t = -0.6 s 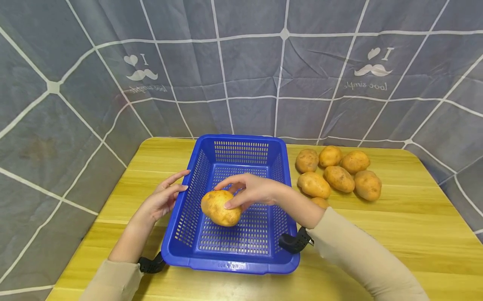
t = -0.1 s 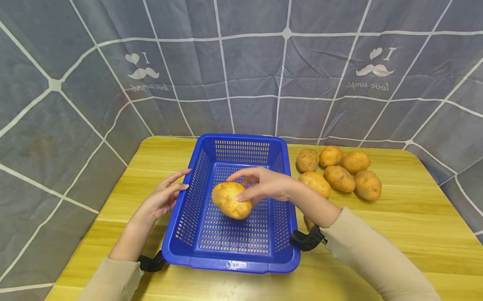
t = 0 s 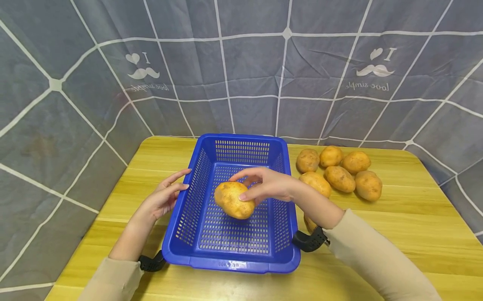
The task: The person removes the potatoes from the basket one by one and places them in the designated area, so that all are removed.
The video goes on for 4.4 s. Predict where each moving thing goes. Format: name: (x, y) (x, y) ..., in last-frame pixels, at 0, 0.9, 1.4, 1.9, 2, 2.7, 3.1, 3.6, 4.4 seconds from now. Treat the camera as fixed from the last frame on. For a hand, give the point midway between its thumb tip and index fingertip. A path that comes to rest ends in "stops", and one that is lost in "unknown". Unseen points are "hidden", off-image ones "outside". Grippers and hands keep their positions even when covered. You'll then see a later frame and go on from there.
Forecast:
large yellow potato: (235, 201) (260, 193) (274, 192) (288, 191) (291, 191) (307, 191) (315, 192) (327, 193) (343, 199)
right hand: (233, 190) (259, 185) (274, 184) (289, 184) (292, 183) (309, 183) (318, 184) (330, 185) (347, 191)

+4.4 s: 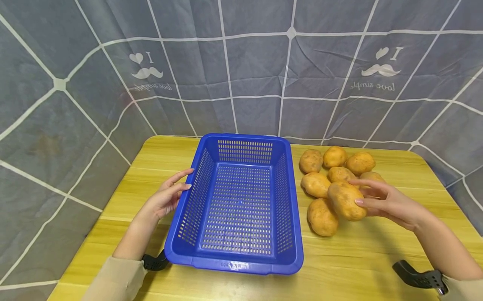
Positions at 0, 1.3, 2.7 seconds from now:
large yellow potato: (347, 201) (353, 209) (348, 209)
right hand: (351, 192) (359, 203) (354, 203)

